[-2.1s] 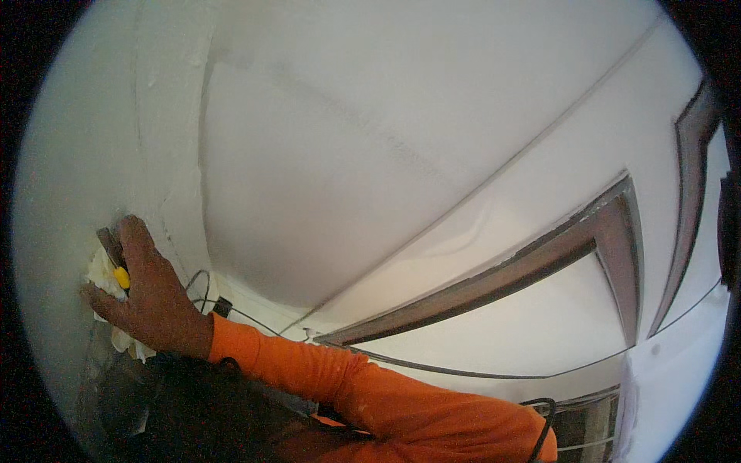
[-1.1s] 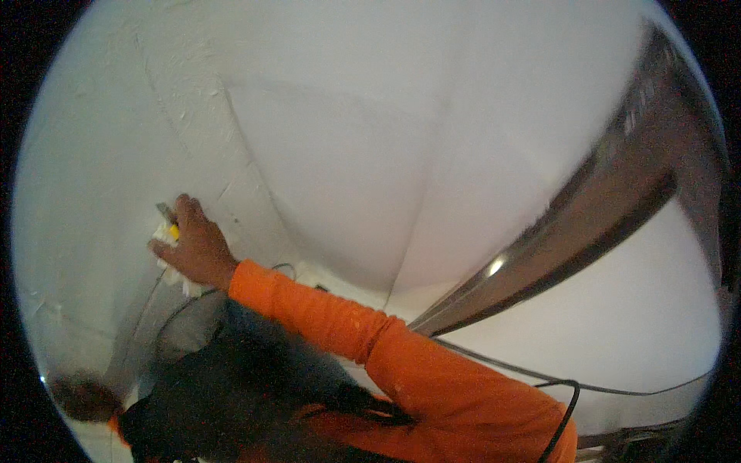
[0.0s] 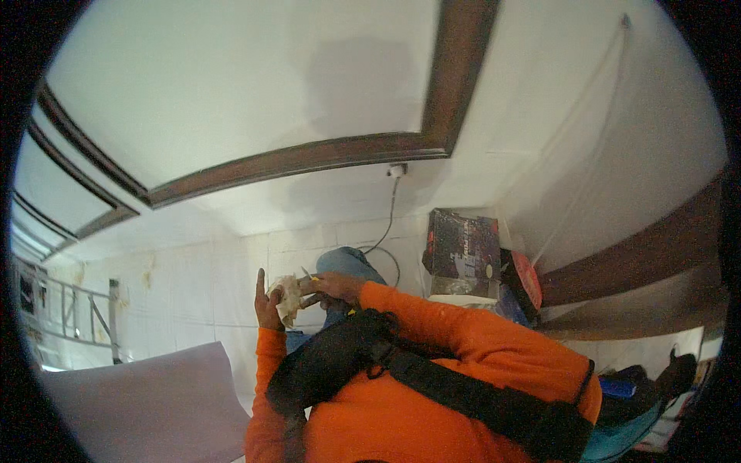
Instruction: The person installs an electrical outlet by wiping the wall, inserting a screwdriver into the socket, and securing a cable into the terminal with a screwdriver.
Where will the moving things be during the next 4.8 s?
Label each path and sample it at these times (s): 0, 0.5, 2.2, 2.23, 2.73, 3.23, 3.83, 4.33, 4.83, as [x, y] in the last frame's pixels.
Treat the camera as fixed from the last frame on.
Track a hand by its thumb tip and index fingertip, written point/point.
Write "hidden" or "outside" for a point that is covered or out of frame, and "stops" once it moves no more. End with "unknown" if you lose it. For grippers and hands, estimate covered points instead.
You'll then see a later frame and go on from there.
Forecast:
yellow and black utility knife: [315, 279] [347, 283] [431, 190] [428, 188] [424, 176] [424, 170] [422, 164] stops
crumpled wad of cream masking tape: [288, 299] [287, 287] [299, 320] [299, 322] [302, 326] stops
left hand: [277, 289]/[266, 271] [277, 260]/[297, 262] [289, 299]/[289, 303] [289, 301]/[289, 303] [285, 311]/[291, 306] [283, 310]/[292, 304] [280, 314]/[290, 306] stops
right hand: [304, 284]/[296, 286] [339, 274]/[335, 280] [429, 193]/[430, 188] [428, 191]/[430, 186] [419, 179]/[425, 173] [419, 174]/[423, 160] [419, 165]/[424, 152] stops

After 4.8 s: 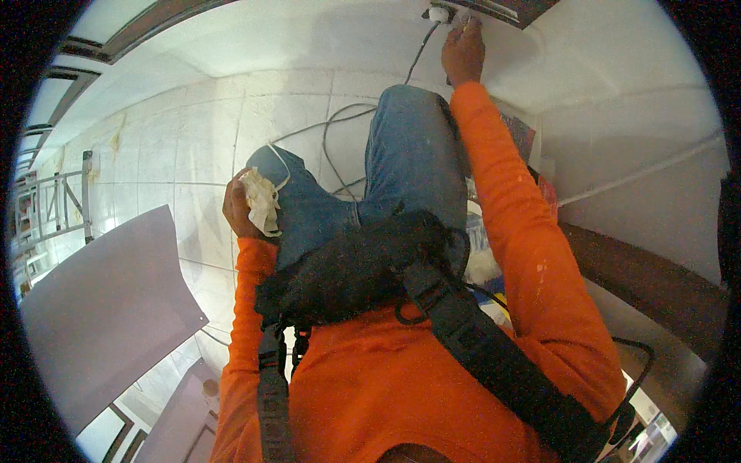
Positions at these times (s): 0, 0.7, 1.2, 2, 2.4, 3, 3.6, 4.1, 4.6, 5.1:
yellow and black utility knife: [464, 25] [458, 54] [457, 45] [423, 50] [419, 53] [421, 43] [425, 40] [421, 38] [429, 43] [415, 38]
crumpled wad of cream masking tape: [261, 201] [261, 202] [261, 195] [257, 170] hidden hidden hidden hidden hidden hidden
left hand: [233, 182]/[251, 171] [233, 185]/[249, 172] [232, 177]/[251, 167] [243, 160]/[242, 157] [277, 176]/[268, 176] [277, 182]/[264, 176] [276, 187]/[259, 176] [281, 188]/[260, 174] [287, 190]/[261, 172] [261, 181]/[255, 175]
right hand: [455, 27]/[469, 17] [446, 55]/[457, 51] [446, 46]/[456, 40] [418, 58]/[434, 52] [411, 56]/[429, 49] [413, 46]/[428, 42] [417, 38]/[430, 40] [415, 35]/[429, 41] [419, 41]/[435, 46] [406, 38]/[418, 43]

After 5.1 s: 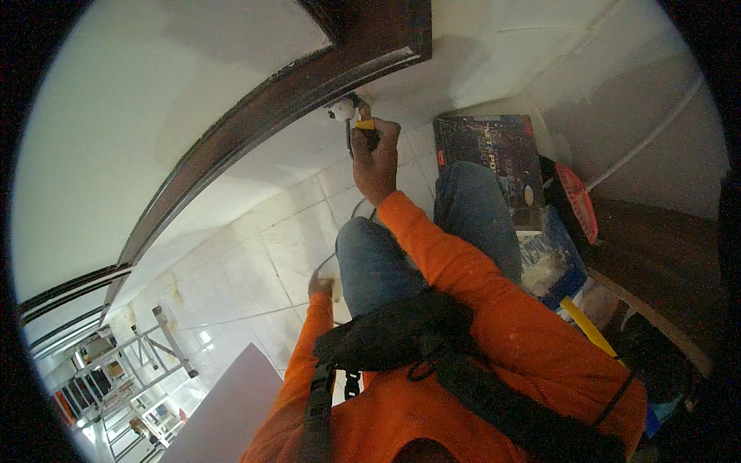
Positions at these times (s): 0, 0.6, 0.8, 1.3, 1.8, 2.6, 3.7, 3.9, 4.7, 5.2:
yellow and black utility knife: [366, 125] [425, 165] [445, 160] [436, 132] [417, 107] [418, 109] [415, 109] [406, 113] [411, 107] [429, 110]
crumpled wad of cream masking tape: hidden [391, 194] [405, 158] [406, 123] [400, 125] [403, 135] [402, 137] [403, 165] [405, 133] [308, 206]
left hand: [325, 274]/[318, 271] [382, 153]/[380, 143] [381, 119]/[375, 108] [386, 101]/[374, 89] [387, 105]/[372, 94] [394, 118]/[366, 96] [379, 108]/[371, 97] [377, 131]/[378, 128] [376, 109]/[376, 107] [292, 198]/[305, 199]
right hand: [358, 133]/[372, 125] [411, 121]/[417, 122] [438, 110]/[434, 111] [444, 105]/[434, 108] [412, 106]/[406, 100] [406, 106]/[397, 98] [402, 106]/[395, 93] [395, 114]/[390, 101] [394, 103]/[392, 92] [419, 111]/[415, 108]

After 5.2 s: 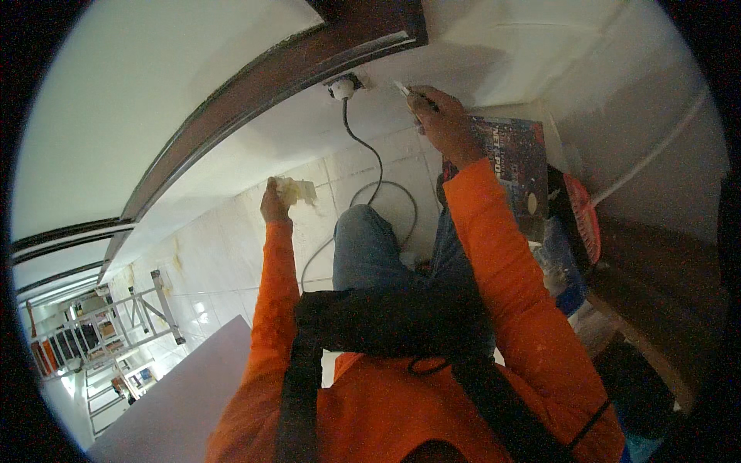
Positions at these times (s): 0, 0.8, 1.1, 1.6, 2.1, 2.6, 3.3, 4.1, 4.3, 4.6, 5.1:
yellow and black utility knife: [419, 100] [382, 94] [370, 95] hidden hidden hidden hidden [398, 109] [405, 125] [401, 137] [383, 101]
crumpled wad of cream masking tape: [296, 192] hidden hidden hidden hidden [339, 180] stops
left hand: [282, 184]/[296, 186] [351, 107]/[360, 97] [371, 109]/[366, 91] [392, 122]/[380, 93] [390, 120]/[381, 92] [392, 115]/[380, 91] [376, 107]/[377, 94] [381, 100]/[366, 85] [380, 101]/[366, 86] [374, 119]/[368, 102] [375, 107]/[355, 88]
right hand: [407, 100]/[405, 98] [386, 95]/[385, 94] [378, 95]/[375, 94] [375, 95]/[375, 93] [375, 93]/[376, 90] [379, 93]/[381, 87] [380, 96]/[382, 96] [401, 98]/[393, 115] [407, 97]/[394, 113] [396, 104]/[391, 103] [388, 100]/[386, 101]

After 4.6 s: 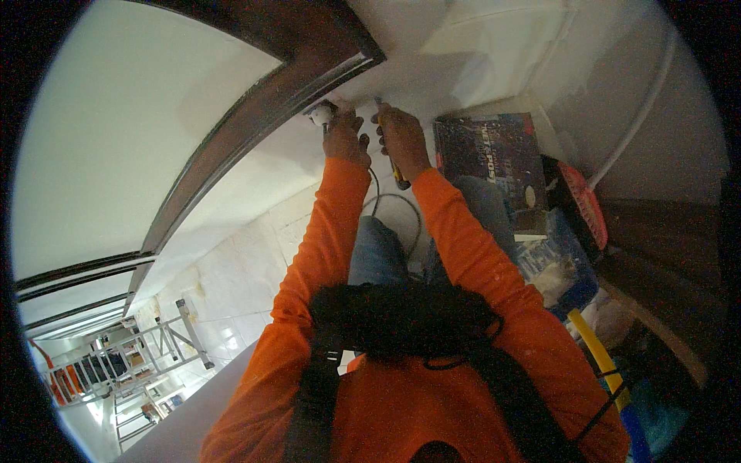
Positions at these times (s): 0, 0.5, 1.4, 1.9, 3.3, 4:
yellow and black utility knife: [391, 150] [367, 119] [398, 126] [387, 114] [361, 96] [362, 90]
left hand: [365, 137]/[358, 121] [364, 125]/[344, 109] [362, 134]/[356, 122] [358, 115]/[349, 111] [376, 112]/[364, 97] [357, 107]/[359, 91]
right hand: [381, 119]/[378, 119] [371, 117]/[371, 119] [390, 110]/[392, 115] [389, 127]/[388, 116] [362, 101]/[361, 95] [358, 100]/[363, 94]

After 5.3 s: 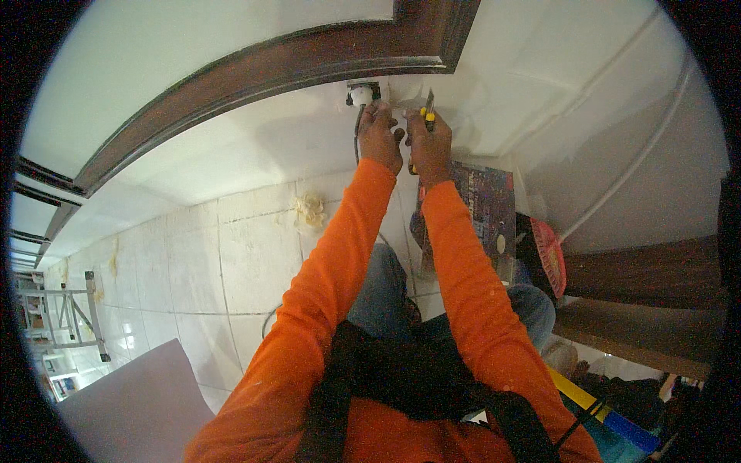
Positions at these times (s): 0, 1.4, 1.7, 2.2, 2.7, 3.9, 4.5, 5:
yellow and black utility knife: [428, 117] [391, 112] [383, 88] [370, 89] [368, 88] [402, 80] [445, 148] [418, 110]
left hand: [397, 114]/[391, 105] [304, 211]/[303, 206] [298, 309]/[292, 300] [307, 316]/[296, 308] [306, 317]/[295, 309] [308, 318]/[293, 309] stops
right hand: [413, 111]/[411, 119] [385, 121]/[405, 97] [386, 97]/[398, 83] [369, 99]/[382, 79] [367, 98]/[379, 81] [405, 90]/[417, 82] [427, 104]/[431, 103] [423, 96]/[417, 76]

